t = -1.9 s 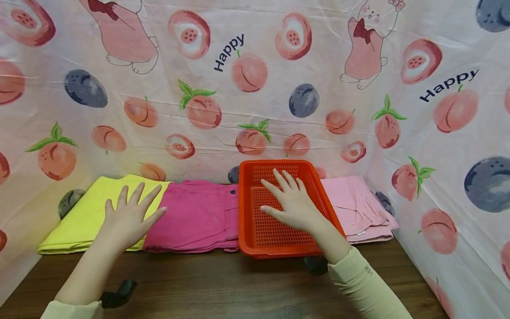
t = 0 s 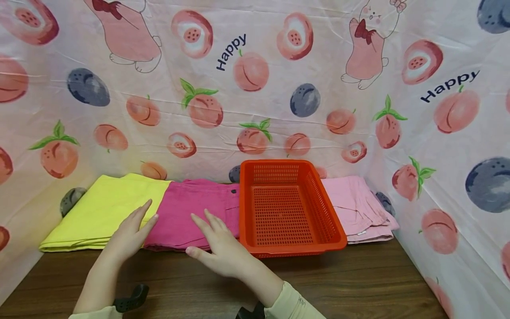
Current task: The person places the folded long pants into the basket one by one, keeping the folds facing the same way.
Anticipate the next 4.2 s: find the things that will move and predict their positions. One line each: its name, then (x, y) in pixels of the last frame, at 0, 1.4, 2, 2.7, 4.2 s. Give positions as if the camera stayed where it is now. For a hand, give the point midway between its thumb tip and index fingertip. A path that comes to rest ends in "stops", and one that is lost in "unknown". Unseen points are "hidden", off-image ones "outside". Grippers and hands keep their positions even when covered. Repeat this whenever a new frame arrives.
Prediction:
left hand: (148, 207) (150, 217) (155, 220) (158, 224) (157, 226)
right hand: (180, 229) (203, 231) (208, 228) (210, 228) (211, 231)

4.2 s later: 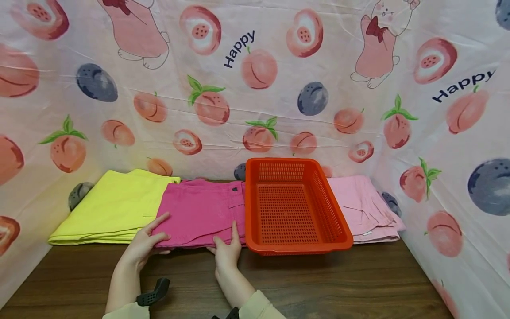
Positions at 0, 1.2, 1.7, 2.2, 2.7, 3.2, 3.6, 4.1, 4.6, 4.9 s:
folded magenta pants: (201, 212) (197, 214) (190, 212) (183, 210) (176, 206) (179, 202) (195, 196) (214, 191) (233, 190) (246, 191)
left hand: (163, 222) (155, 215) (148, 206) (141, 201) (133, 198) (134, 195) (149, 192) (168, 186) (186, 187) (199, 189)
right hand: (217, 228) (213, 228) (208, 227) (201, 224) (200, 217) (206, 213) (221, 208) (238, 202) (257, 197) (270, 196)

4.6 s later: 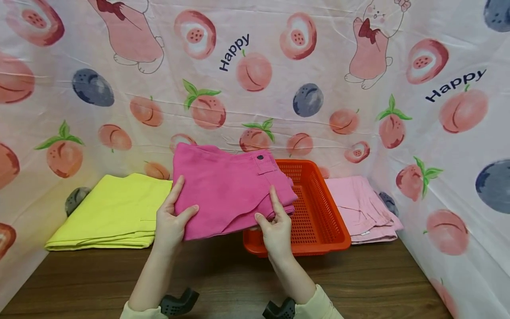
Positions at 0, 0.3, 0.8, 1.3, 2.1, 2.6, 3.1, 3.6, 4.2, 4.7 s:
folded magenta pants: (229, 191) (243, 192) (260, 189) (275, 187) (281, 190) (283, 197) (281, 203) (282, 208) stops
left hand: (183, 189) (196, 192) (212, 188) (227, 185) (226, 186) (214, 186) (211, 185) (212, 183) (215, 174) (232, 179)
right hand: (254, 198) (267, 197) (283, 196) (298, 192) (307, 189) (313, 188) (314, 190) (318, 189) (320, 182) (313, 176)

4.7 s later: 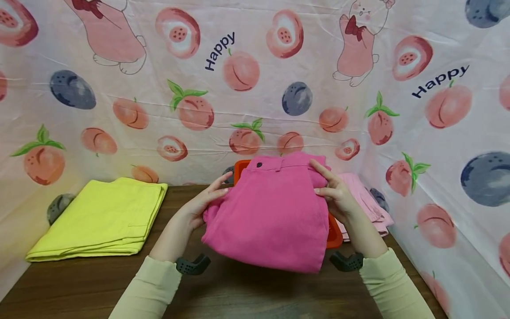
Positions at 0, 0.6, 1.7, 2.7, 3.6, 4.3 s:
folded magenta pants: (273, 213) (273, 214) (277, 217) (278, 211) (282, 203) (282, 198)
left hand: (221, 180) (235, 198) (234, 198) (234, 184) (239, 171) (241, 174)

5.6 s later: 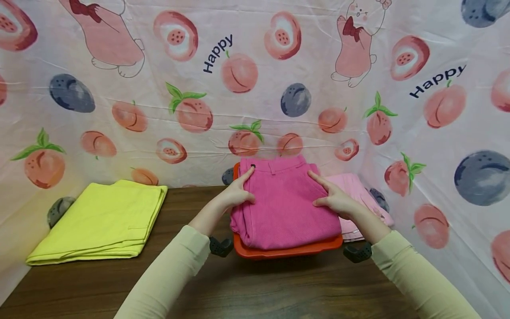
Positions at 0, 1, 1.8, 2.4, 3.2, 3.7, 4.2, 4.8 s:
folded magenta pants: (284, 203) (285, 208) (287, 215) (285, 216) stops
left hand: (246, 182) (246, 189) (252, 197) (255, 207) (258, 232) (257, 236) stops
right hand: (300, 187) (296, 194) (294, 198) (291, 204) (293, 229) (294, 231) (295, 232) (292, 227)

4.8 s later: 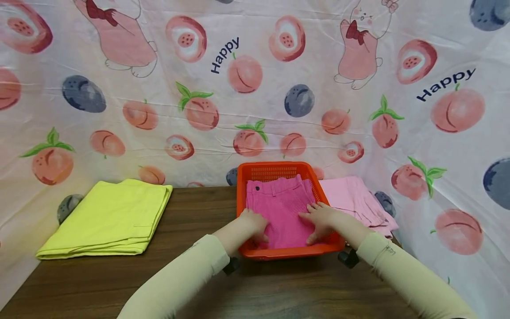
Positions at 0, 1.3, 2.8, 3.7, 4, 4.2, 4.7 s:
left hand: (258, 234) (264, 191) (260, 200) (261, 199) (261, 196) (261, 195) (264, 192)
right hand: (293, 226) (273, 188) (274, 197) (274, 197) (276, 194) (276, 192) (277, 189)

